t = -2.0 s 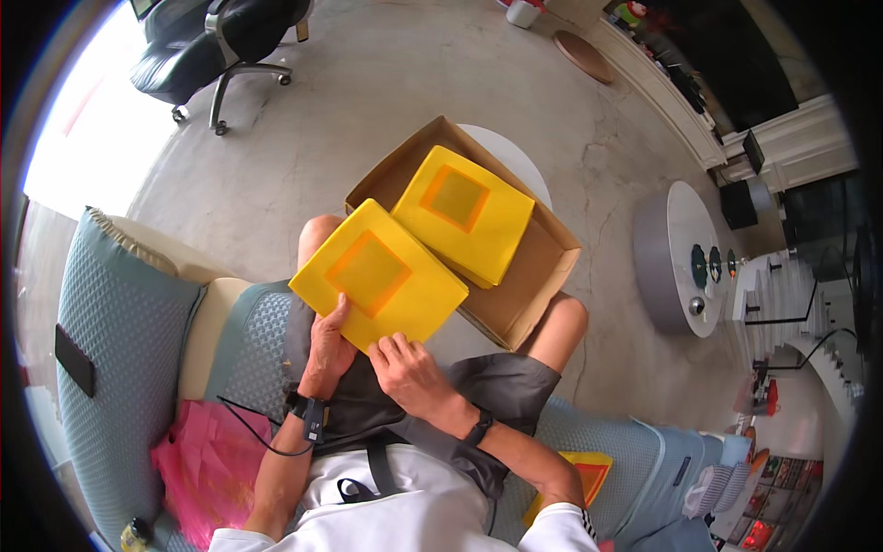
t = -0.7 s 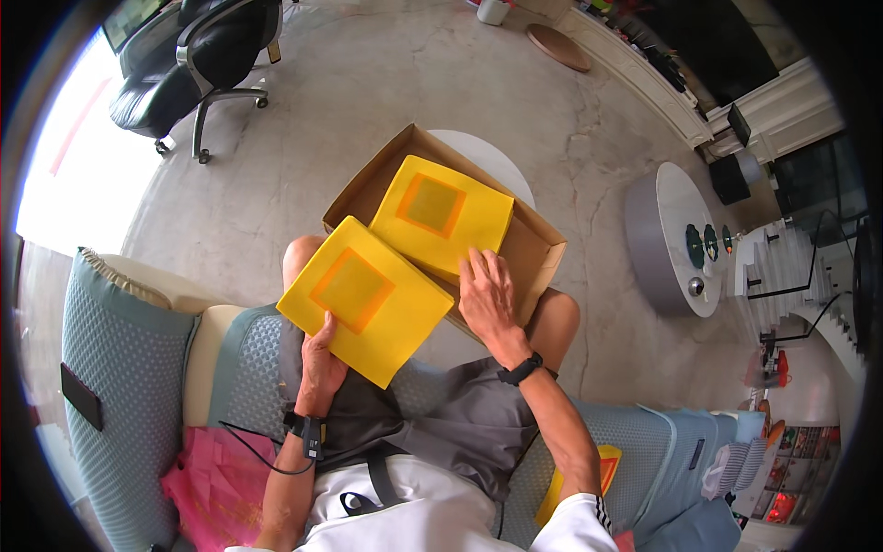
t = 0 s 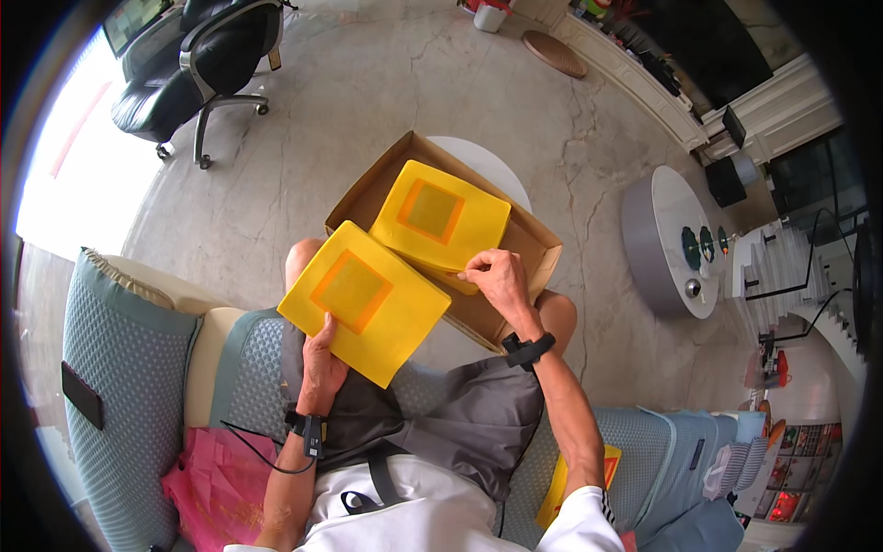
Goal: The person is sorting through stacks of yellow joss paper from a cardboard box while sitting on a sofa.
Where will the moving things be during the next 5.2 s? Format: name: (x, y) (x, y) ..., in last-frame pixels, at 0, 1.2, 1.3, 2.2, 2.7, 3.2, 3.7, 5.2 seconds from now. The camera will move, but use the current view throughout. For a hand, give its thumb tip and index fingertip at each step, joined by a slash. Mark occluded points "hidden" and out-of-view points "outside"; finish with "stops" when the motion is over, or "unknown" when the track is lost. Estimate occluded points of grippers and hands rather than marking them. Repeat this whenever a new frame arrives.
stack of yellow joss paper: (364, 302) (347, 324) (349, 324) (360, 299) (366, 297) (366, 294) (365, 295) (362, 302)
yellow joss sheet with gold square: (441, 219) (382, 264) (378, 275) (366, 293) (369, 297) (367, 294) (366, 295) (360, 303)
left hand: (327, 313)/(337, 298) (327, 313)/(340, 294) (330, 314)/(342, 296) (341, 315)/(350, 295) (347, 317)/(350, 299) (338, 317)/(342, 301) (339, 319)/(341, 301) (329, 317)/(334, 301)
right hand: (465, 271)/(472, 269) (401, 334)/(391, 321) (393, 342)/(384, 331) (379, 365)/(370, 354) (381, 369)/(372, 354) (377, 376)/(369, 356) (382, 377)/(373, 356) (455, 281)/(466, 254)

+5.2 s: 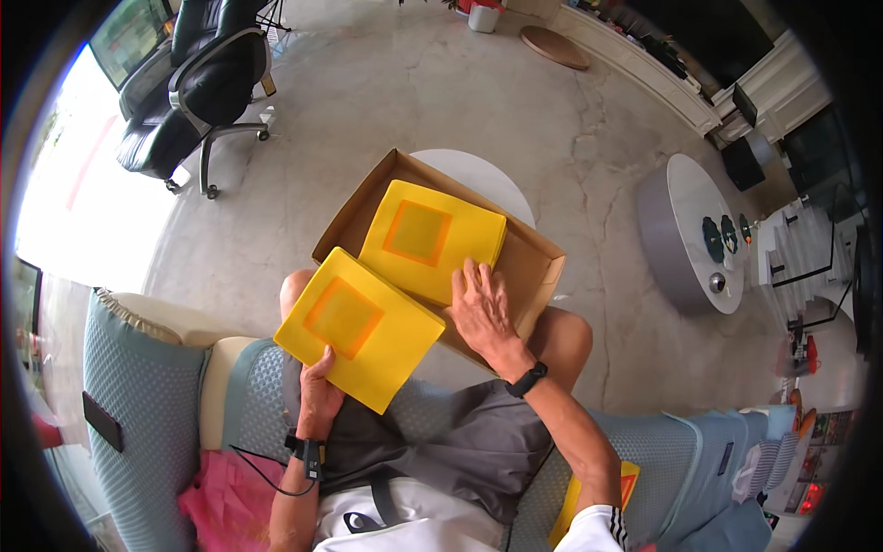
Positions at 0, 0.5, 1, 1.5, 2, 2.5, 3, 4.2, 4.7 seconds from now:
yellow joss sheet with gold square: (433, 240) (430, 234) (434, 234) (433, 238) (431, 235) (430, 233) (398, 232) (340, 326) (349, 326)
right hand: (452, 302)/(461, 273) (459, 287)/(461, 286) (462, 279)/(463, 275) (458, 284)/(469, 275) (453, 280)/(467, 279) (456, 277)/(463, 271) (452, 274)/(454, 271) (365, 387)/(361, 381) (365, 404)/(368, 393)

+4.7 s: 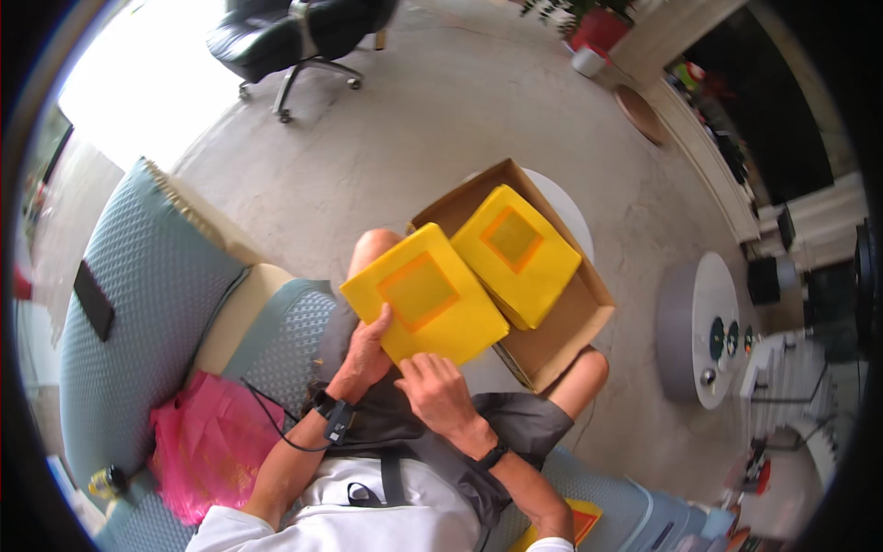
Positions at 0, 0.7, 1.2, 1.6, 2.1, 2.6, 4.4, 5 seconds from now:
stack of yellow joss paper: (424, 301) (418, 306) (417, 305) (418, 306) (405, 315) (419, 311) stops
yellow joss sheet with gold square: (424, 301) (418, 306) (417, 305) (418, 306) (405, 315) hidden hidden hidden
yellow joss sheet with gold square: (517, 253) (517, 253) (517, 249) (519, 248) (471, 269) (429, 290) (419, 305) (421, 305)
right hand: (404, 379)/(412, 369) (520, 316)/(527, 299) (528, 304)/(531, 303) (536, 296)/(541, 298) (465, 342)/(460, 324) (427, 367)/(420, 353) (497, 340)/(503, 330) (531, 320)/(531, 311)

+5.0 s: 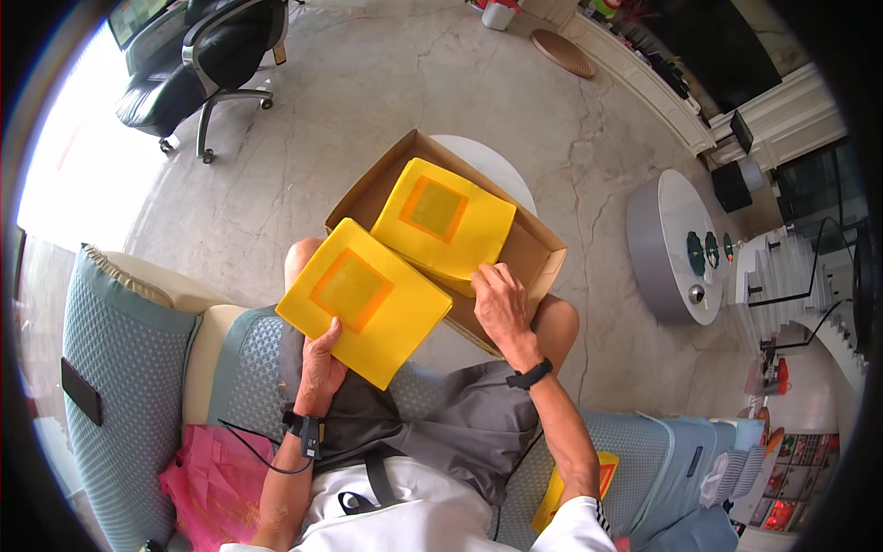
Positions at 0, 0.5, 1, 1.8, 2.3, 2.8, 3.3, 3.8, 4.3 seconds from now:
stack of yellow joss paper: (364, 302) (363, 302) (363, 302) (350, 324) (359, 305) (362, 302) (363, 299) (362, 303) hidden
yellow joss sheet with gold square: (444, 219) (442, 221) (445, 221) (361, 275) (353, 293) (354, 301) (359, 300) (362, 303) hidden
right hand: (481, 286)/(478, 277) (481, 273)/(480, 273) (483, 265)/(487, 267) (393, 353)/(389, 343) (384, 370)/(383, 360) (386, 374)/(381, 363) (386, 396)/(387, 389) (469, 284)/(473, 262) (476, 274)/(474, 269)

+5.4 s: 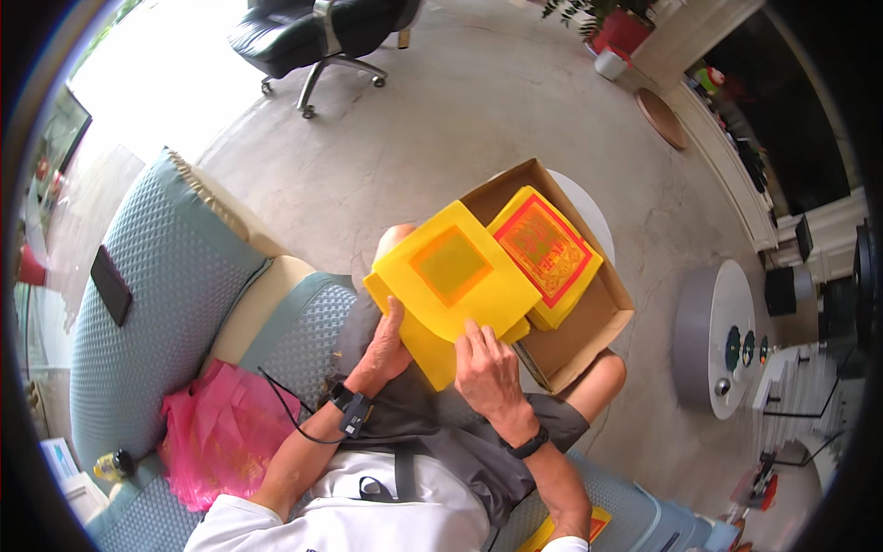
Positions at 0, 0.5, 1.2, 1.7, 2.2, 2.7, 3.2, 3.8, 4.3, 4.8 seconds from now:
stack of yellow joss paper: (421, 331) (442, 308) (449, 301) (443, 303) stops
yellow joss sheet with gold square: (457, 273) (448, 291) (448, 298) stops
left hand: (390, 297)/(418, 287) (412, 305)/(427, 291) (420, 305)/(430, 295) (406, 301)/(418, 289) stops
right hand: (468, 352)/(467, 344) (448, 365)/(451, 358) (448, 374)/(450, 365) (542, 325)/(545, 316) (543, 313)/(552, 295) (553, 304)/(553, 306) (554, 312)/(560, 305) (578, 283)/(598, 265) (568, 278)/(591, 241) (588, 273)/(608, 251)

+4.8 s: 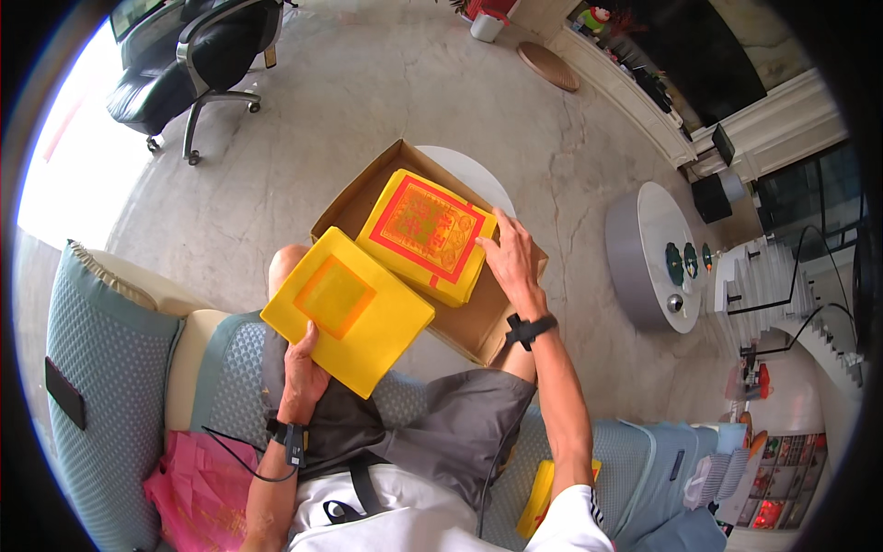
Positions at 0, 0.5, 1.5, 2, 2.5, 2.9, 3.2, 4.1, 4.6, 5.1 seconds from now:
stack of yellow joss paper: (345, 314) (345, 314) (343, 313) (344, 313) (344, 312) (345, 312) (326, 333) (343, 309) (342, 311) (393, 267)
yellow joss sheet with gold square: (345, 314) (345, 314) (343, 313) (344, 313) (344, 312) (345, 312) (326, 333) hidden hidden hidden
red-printed yellow joss sheet: (429, 228) (424, 228) (424, 228) (421, 228) (424, 227) (425, 232) (354, 280) (324, 310) (337, 313) (406, 276)
right hand: (482, 237)/(498, 208) outside (450, 297)/(449, 280) (456, 288)/(454, 282) (450, 281)/(458, 280) (436, 291)/(443, 289) (372, 346)/(375, 338) (353, 386)/(359, 377) (377, 362)/(382, 344) (439, 300)/(433, 269)

